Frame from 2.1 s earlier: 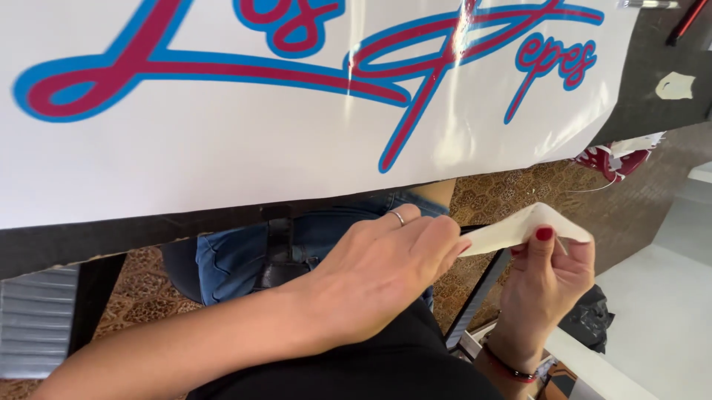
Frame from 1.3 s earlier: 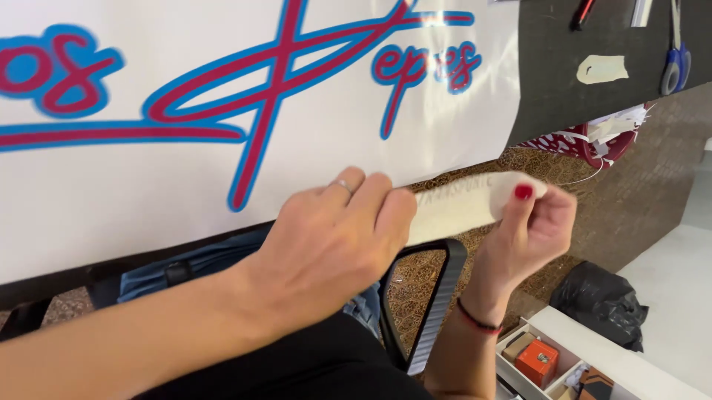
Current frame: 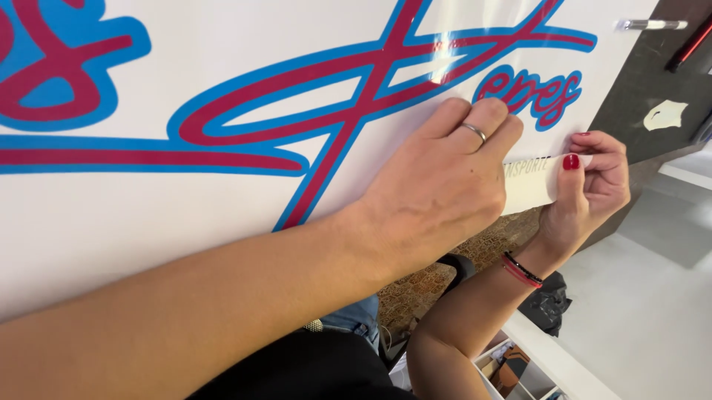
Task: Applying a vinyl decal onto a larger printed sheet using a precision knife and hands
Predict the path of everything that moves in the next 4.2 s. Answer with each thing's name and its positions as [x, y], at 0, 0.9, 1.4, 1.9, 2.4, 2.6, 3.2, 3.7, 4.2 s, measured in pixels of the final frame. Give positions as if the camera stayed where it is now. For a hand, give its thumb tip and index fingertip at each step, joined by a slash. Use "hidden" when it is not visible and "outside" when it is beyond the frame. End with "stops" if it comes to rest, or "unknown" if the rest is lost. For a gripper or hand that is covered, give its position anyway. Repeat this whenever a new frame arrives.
cream transfer tape strip with lettering: [527, 184] [532, 166] [529, 159] [527, 160] [525, 171] [523, 175] [535, 167] [540, 178] [534, 182]
left hand: [487, 153]/[486, 165] [490, 130]/[483, 143] [486, 123]/[482, 143] [488, 123]/[481, 147] [490, 125]/[479, 159] [490, 134]/[481, 152] [490, 119]/[486, 151] [493, 145]/[483, 175] [487, 155]/[481, 176]
right hand: [574, 155]/[571, 166] [592, 143]/[595, 160] [585, 136]/[586, 150] [582, 137]/[585, 153] [577, 146]/[583, 165] [574, 149]/[582, 166] [587, 142]/[590, 168] [571, 155]/[580, 176] [570, 155]/[579, 177]

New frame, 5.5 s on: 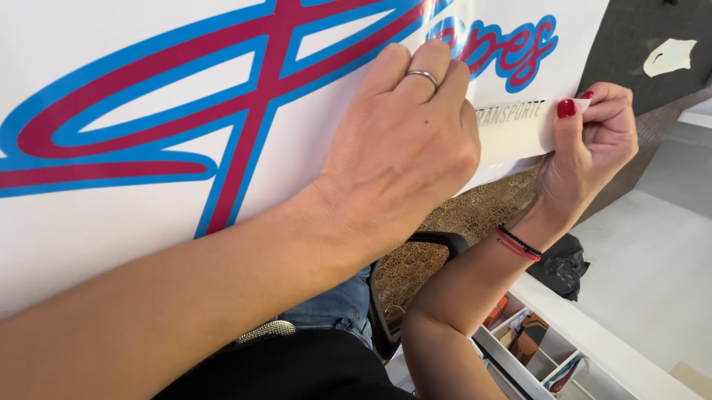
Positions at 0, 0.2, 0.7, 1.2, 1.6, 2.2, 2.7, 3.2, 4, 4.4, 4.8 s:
cream transfer tape strip with lettering: [506, 130] [509, 127] [509, 123] [509, 123] [509, 122] [509, 122] [513, 122] [521, 125] [515, 126] stops
left hand: [442, 87]/[440, 129] [441, 88]/[443, 126] [434, 83]/[440, 131] [436, 86]/[440, 124] [437, 84]/[442, 123] [448, 99]/[443, 119] [465, 98]/[435, 119] [456, 111]/[450, 141] [471, 179]/[474, 122] stops

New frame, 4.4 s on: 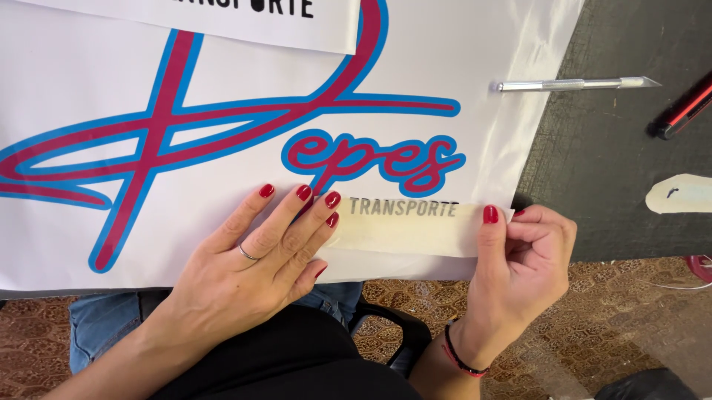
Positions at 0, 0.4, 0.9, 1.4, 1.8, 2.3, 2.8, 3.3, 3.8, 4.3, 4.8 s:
cream transfer tape strip with lettering: [403, 227] [403, 226] [441, 234] [408, 226] [410, 231] [422, 234] [424, 233] [421, 231] [405, 235] [420, 244] [424, 238]
left hand: [328, 263]/[336, 213] [327, 263]/[335, 214] [437, 288]/[455, 197] [400, 292]/[373, 191] [375, 290]/[335, 208] [333, 211]/[328, 214] [336, 208]/[338, 202] [332, 201]/[332, 192] [337, 219]/[335, 218] [326, 230]/[339, 221] [346, 242]/[341, 197]
right hand: [495, 205]/[500, 233] [491, 206]/[497, 232] [493, 207]/[497, 233] [492, 206]/[499, 234] [443, 257]/[442, 246] [369, 252]/[368, 214] [350, 269]/[394, 216] [383, 276]/[395, 203] [407, 275]/[420, 242] [365, 219]/[378, 217] [369, 222]/[384, 221]

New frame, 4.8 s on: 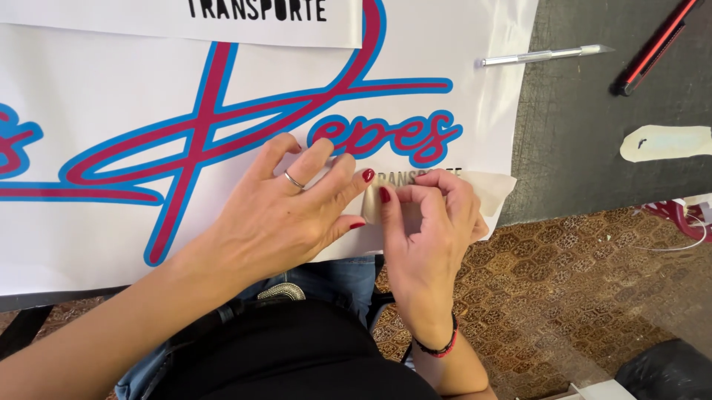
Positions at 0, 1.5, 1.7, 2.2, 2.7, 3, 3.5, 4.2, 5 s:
left hand: [366, 214]/[358, 172] [363, 217]/[373, 169] [366, 222]/[373, 169] [367, 230]/[391, 168] [372, 234]/[402, 170] [371, 231]/[402, 169] [366, 231]/[402, 166] [376, 232]/[407, 168] [375, 240]/[417, 179]
right hand: [384, 192]/[396, 193] [401, 212]/[387, 192] [403, 214]/[390, 194] [409, 218]/[396, 199] [414, 218]/[404, 202] [418, 222]/[408, 202] [432, 227]/[425, 197] [434, 229]/[405, 191] [437, 237]/[410, 196]

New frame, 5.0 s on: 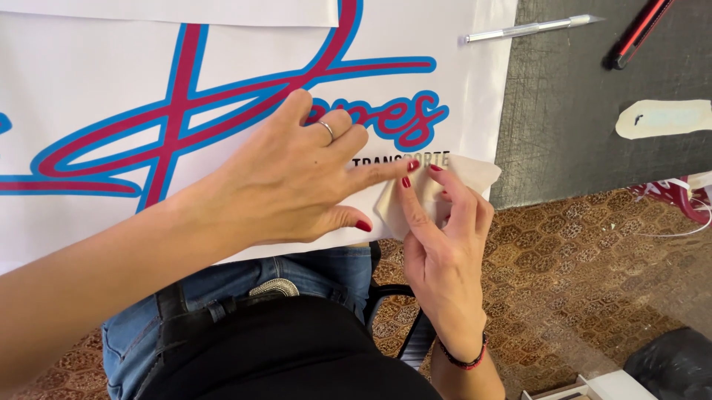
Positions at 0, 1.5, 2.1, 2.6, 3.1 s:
left hand: [365, 227]/[405, 161] [394, 230]/[425, 152] [396, 221]/[412, 147] [395, 216]/[426, 148] [398, 213]/[422, 144]
right hand: [429, 222]/[398, 179] [442, 225]/[415, 193] [441, 228]/[413, 197] [447, 234]/[417, 201] [447, 238]/[422, 209]

